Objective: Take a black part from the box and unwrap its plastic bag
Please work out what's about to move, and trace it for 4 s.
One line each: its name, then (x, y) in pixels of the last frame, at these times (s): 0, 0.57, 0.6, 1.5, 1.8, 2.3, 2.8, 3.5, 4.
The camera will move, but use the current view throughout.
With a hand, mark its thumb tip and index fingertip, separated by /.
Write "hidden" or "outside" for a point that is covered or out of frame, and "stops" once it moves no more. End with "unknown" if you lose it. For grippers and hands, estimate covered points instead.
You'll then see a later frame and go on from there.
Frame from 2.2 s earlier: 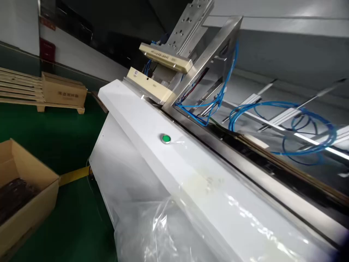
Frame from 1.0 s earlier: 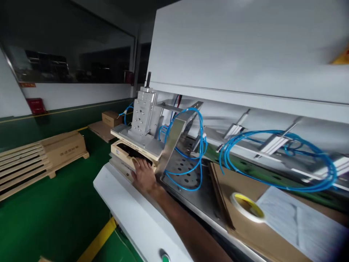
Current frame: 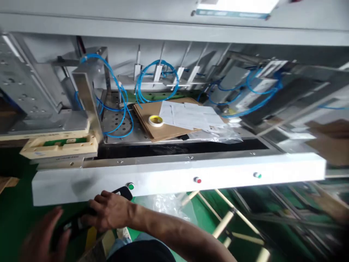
black plastic handle part: (92, 213) (162, 172) (164, 171) (170, 169) (169, 167) (169, 167) (165, 167) (169, 170) (163, 172)
left hand: (81, 223)/(79, 205) (149, 178)/(144, 166) (151, 177)/(146, 166) (155, 177)/(151, 162) (147, 186)/(151, 184) (144, 173)/(149, 170) (141, 165)/(142, 162) (158, 176)/(158, 164) (156, 175)/(158, 170)
right hand: (87, 220)/(81, 215) (175, 187)/(171, 183) (175, 187)/(171, 182) (181, 182)/(175, 180) (180, 179)/(174, 175) (196, 178)/(186, 170) (190, 165)/(183, 158) (180, 176)/(177, 167) (171, 174)/(163, 167)

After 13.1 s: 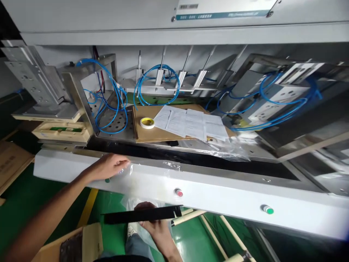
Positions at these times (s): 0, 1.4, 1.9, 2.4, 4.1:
black plastic handle part: (143, 215) (149, 201) (147, 203) hidden (70, 121)
right hand: (138, 218)/(137, 208) (147, 200)/(145, 195) (144, 201)/(142, 197) unknown

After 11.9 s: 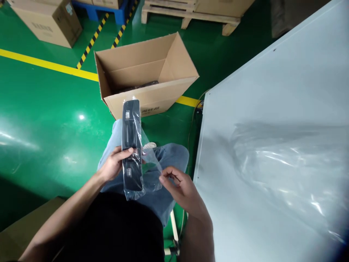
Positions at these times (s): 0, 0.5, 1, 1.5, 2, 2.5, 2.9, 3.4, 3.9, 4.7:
black plastic handle part: (132, 146) (146, 166) (149, 181) (147, 175) (151, 171) (146, 140) (130, 141) (131, 147) (145, 152) (142, 161)
clear plastic bag: (137, 151) (149, 168) (153, 182) (158, 188) (168, 177) (156, 142) (145, 145) (157, 144) (146, 159) (158, 152)
left hand: (135, 146)/(137, 152) (150, 166)/(151, 166) (150, 180)/(147, 183) (144, 178)/(148, 179) (153, 165)/(153, 178) (145, 147)/(142, 149) (124, 131)/(136, 142) (136, 145)/(133, 150) (140, 170)/(144, 151) (123, 163)/(142, 150)
right hand: (160, 174)/(161, 174) (164, 154)/(161, 158) (173, 148)/(173, 155) (196, 154)/(190, 163) (214, 160)/(207, 167) (167, 161)/(176, 158) (156, 173)/(156, 163) (171, 187)/(171, 171) (180, 148)/(175, 137) (226, 124)/(206, 114)

